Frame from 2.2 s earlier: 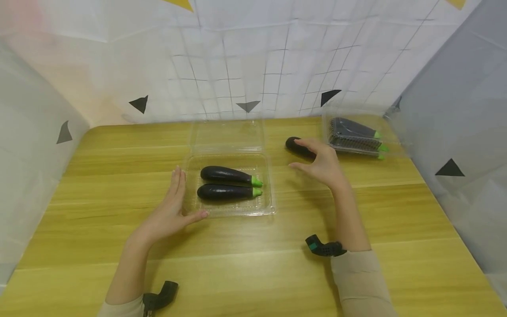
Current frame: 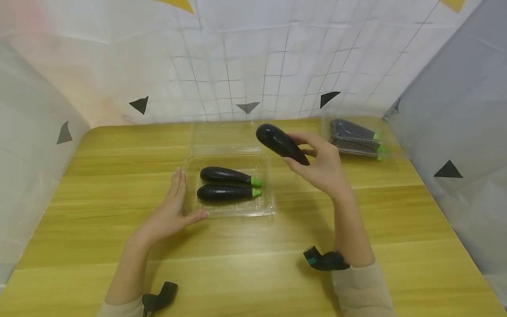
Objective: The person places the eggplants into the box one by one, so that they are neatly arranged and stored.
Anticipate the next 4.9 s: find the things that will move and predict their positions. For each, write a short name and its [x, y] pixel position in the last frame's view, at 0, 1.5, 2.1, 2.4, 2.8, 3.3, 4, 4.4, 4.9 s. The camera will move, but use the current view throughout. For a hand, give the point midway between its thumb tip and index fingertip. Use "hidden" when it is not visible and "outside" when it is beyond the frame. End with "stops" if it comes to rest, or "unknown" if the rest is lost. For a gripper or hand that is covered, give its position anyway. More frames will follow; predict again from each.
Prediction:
dark purple eggplant with green stem: [285, 146] [226, 181] [224, 198] [224, 201] stops
right hand: [292, 150] [237, 185] [231, 199] [233, 200] [238, 191] [246, 182] [255, 175] [263, 169] [266, 161]

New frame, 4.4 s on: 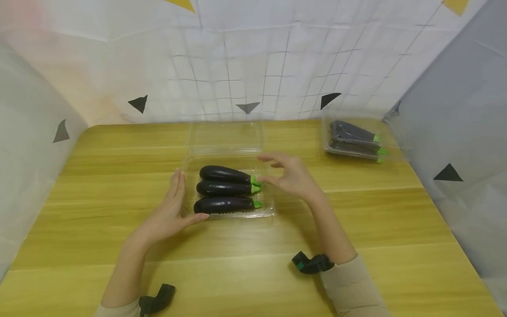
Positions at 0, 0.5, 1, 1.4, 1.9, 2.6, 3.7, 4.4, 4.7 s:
right hand: [263, 170] [266, 163] [264, 154] [266, 148] [268, 143] [269, 143] [279, 145] stops

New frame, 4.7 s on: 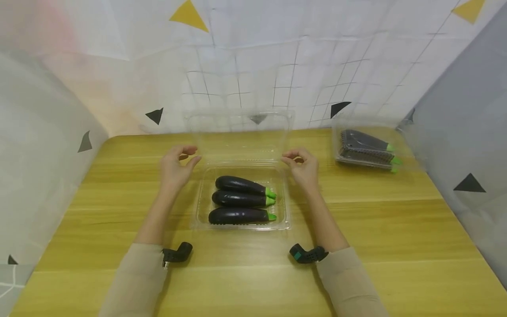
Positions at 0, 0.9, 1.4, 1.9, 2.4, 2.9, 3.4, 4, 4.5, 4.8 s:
left hand: [203, 154] [202, 159] [198, 154] [194, 149] [194, 151] [188, 147] [186, 170] [193, 213] [200, 223] [199, 218]
right hand: [288, 157] [292, 147] [293, 150] [294, 149] [297, 142] [299, 145] [299, 166] [296, 207] [293, 218] [291, 217]

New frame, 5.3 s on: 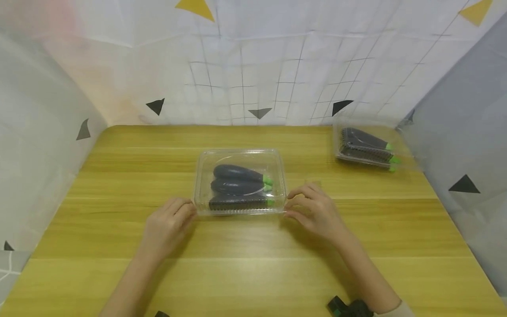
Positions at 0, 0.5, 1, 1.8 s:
left hand: [201, 212] [204, 204] [214, 198] unknown
right hand: [291, 213] [290, 212] [296, 195] unknown

